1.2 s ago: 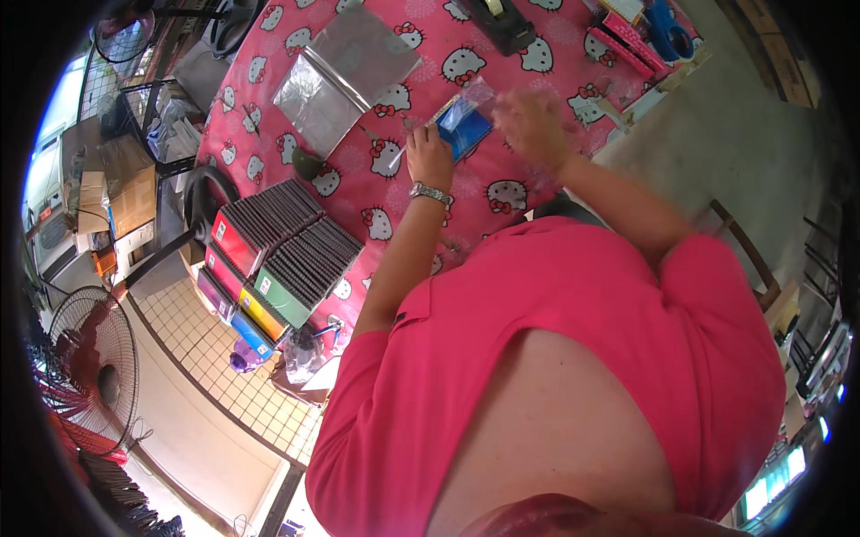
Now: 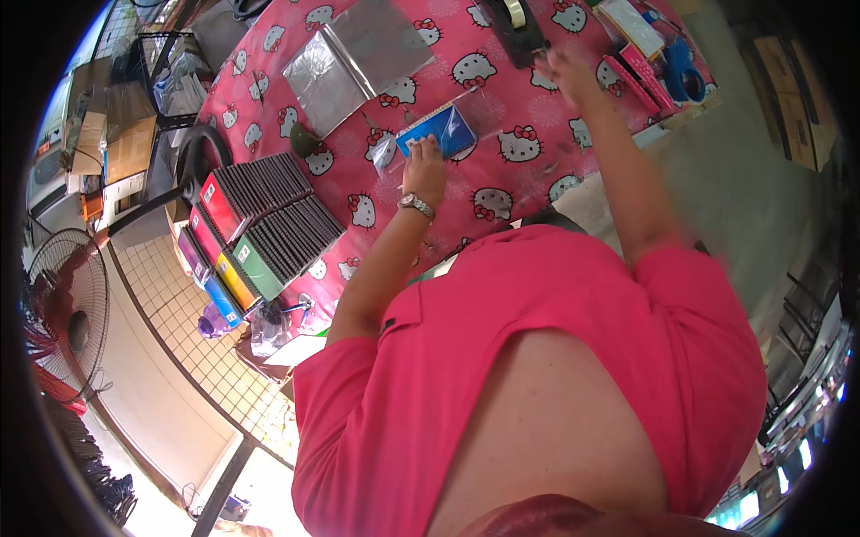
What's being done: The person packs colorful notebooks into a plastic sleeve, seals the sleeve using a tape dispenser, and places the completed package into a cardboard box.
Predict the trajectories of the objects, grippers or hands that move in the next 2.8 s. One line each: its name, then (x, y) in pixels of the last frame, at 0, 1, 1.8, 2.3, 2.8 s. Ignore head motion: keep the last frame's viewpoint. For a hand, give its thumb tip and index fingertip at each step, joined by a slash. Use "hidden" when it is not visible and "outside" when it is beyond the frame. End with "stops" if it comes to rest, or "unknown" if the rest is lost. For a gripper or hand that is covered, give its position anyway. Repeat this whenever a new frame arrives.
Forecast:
left hand: (435, 158)/(430, 137) (435, 172)/(425, 148) (417, 142)/(419, 119) (424, 149)/(425, 134) (430, 153)/(423, 147)
right hand: (544, 53)/(540, 52) (457, 120)/(451, 95) (447, 124)/(434, 111) (458, 148)/(447, 137) (440, 134)/(444, 129)

